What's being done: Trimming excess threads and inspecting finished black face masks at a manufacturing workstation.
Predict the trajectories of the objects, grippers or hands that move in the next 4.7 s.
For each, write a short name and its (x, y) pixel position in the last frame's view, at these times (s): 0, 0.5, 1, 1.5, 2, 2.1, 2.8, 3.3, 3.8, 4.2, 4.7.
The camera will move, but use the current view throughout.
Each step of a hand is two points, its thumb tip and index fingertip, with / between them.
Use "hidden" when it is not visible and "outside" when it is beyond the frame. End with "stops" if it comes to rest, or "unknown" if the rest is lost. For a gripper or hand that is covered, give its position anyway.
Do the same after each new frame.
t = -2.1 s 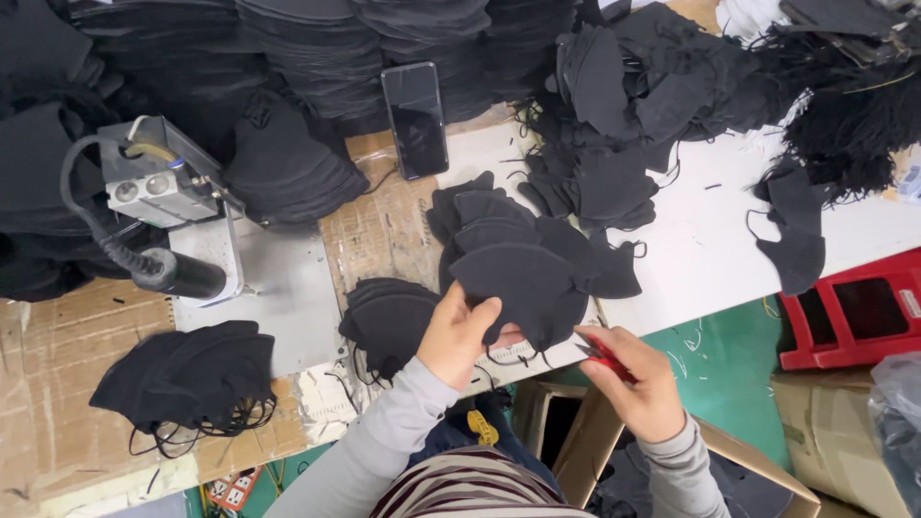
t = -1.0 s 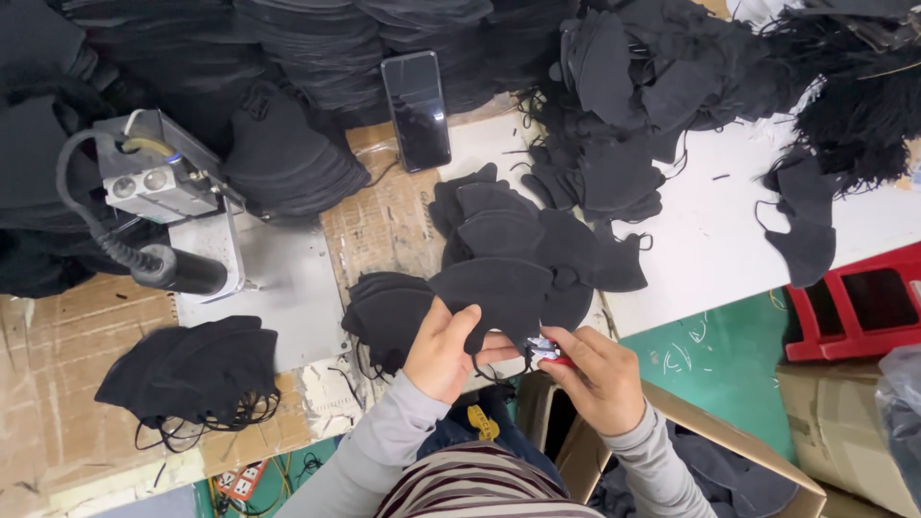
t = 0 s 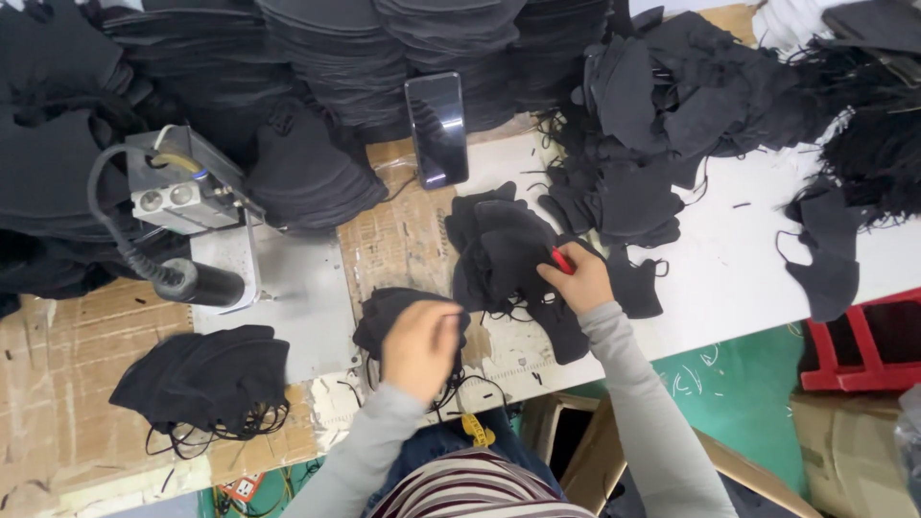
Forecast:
red thread snips: (558, 259) (636, 288) (569, 352) (561, 356) (576, 380) (575, 376) (612, 307) (571, 370) (564, 377) (561, 379) (568, 416)
black face mask: (518, 256) (544, 279) (555, 286) (553, 291) (566, 316) (565, 317) (541, 297) (553, 300) (548, 301) (547, 303) (554, 319)
left hand: (455, 321)/(451, 304) (516, 299)/(514, 313) (536, 318)/(538, 326) (536, 329)/(540, 324) (543, 342)/(548, 329) (540, 338)/(545, 323) (522, 338)/(526, 319) (540, 334)/(545, 320) (537, 330)/(542, 315) (537, 334)/(541, 314) (529, 340)/(533, 311)
right hand: (541, 269)/(558, 256) (628, 308)/(610, 289) (565, 364)/(568, 332) (559, 372)/(560, 340) (570, 398)/(572, 368) (570, 390)/(573, 359) (600, 326)/(595, 310) (569, 385)/(571, 349) (559, 391)/(563, 352) (552, 392)/(560, 351) (570, 425)/(568, 393)

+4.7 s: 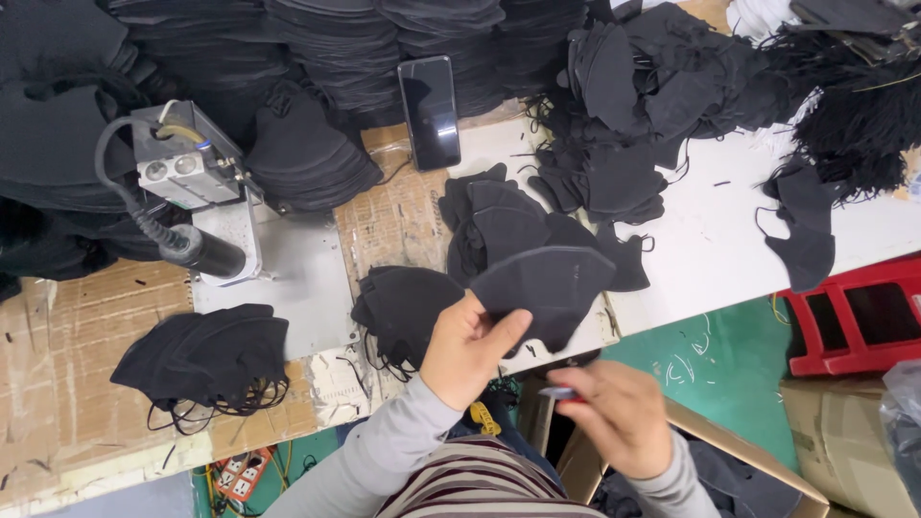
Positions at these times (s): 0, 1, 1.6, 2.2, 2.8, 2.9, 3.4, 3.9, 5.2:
red thread snips: (561, 393) (557, 369) (546, 244) (626, 234) (547, 328) (547, 332) (580, 346) (564, 350) (561, 218)
black face mask: (544, 291) (510, 293) (402, 301) (402, 301) (402, 301) (402, 301) (402, 301) (402, 301) hidden
black face mask: (508, 230) (508, 230) (514, 248) (535, 255) (543, 263) (542, 264) (526, 285) (511, 291) (418, 312)
left hand: (523, 320)/(527, 293) (484, 315)/(489, 287) (372, 338)/(333, 312) (500, 277)/(496, 276) (526, 297)/(519, 298) (527, 304)/(519, 304) (502, 301)/(509, 279) (487, 304)/(495, 283) (394, 311)/(384, 296)
right hand: (563, 402)/(561, 370) (561, 379)/(563, 348) (534, 252)/(553, 234) (612, 259)/(602, 241) (549, 344)/(555, 313) (548, 349)/(554, 319) (578, 363)/(580, 328) (561, 366)/(564, 329) (548, 224)/(561, 216)

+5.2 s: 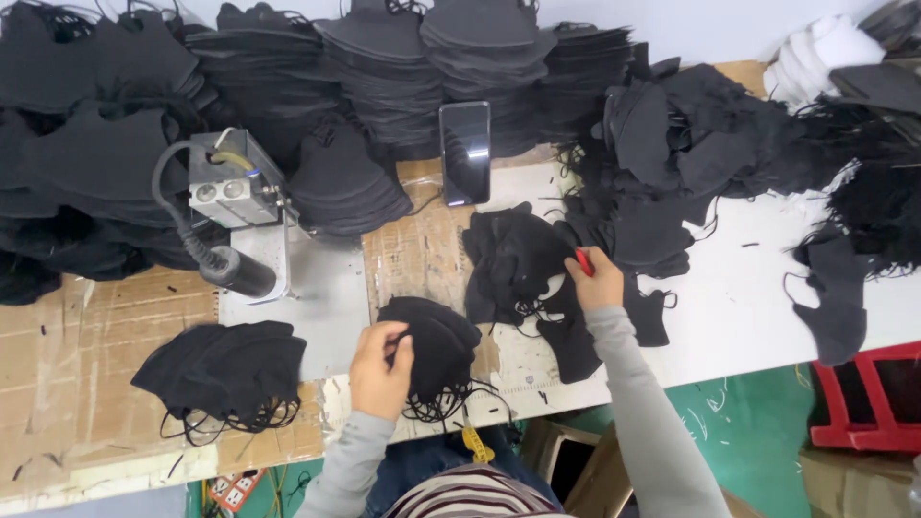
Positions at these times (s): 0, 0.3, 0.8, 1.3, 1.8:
red thread snips: (581, 259) (614, 267) (595, 368) (597, 417) (618, 412)
black face mask: (432, 342) (412, 332) stops
black face mask: (535, 255) (551, 298) (590, 300) (600, 339) (562, 331)
left hand: (408, 339)/(400, 323) (505, 298)/(495, 280) (553, 314)/(543, 322) (573, 352)/(578, 331) (539, 335)/(552, 306)
right hand: (568, 264)/(581, 257) (599, 278)/(597, 269) (588, 384)/(592, 353) (601, 426)/(606, 395) (616, 428)/(625, 389)

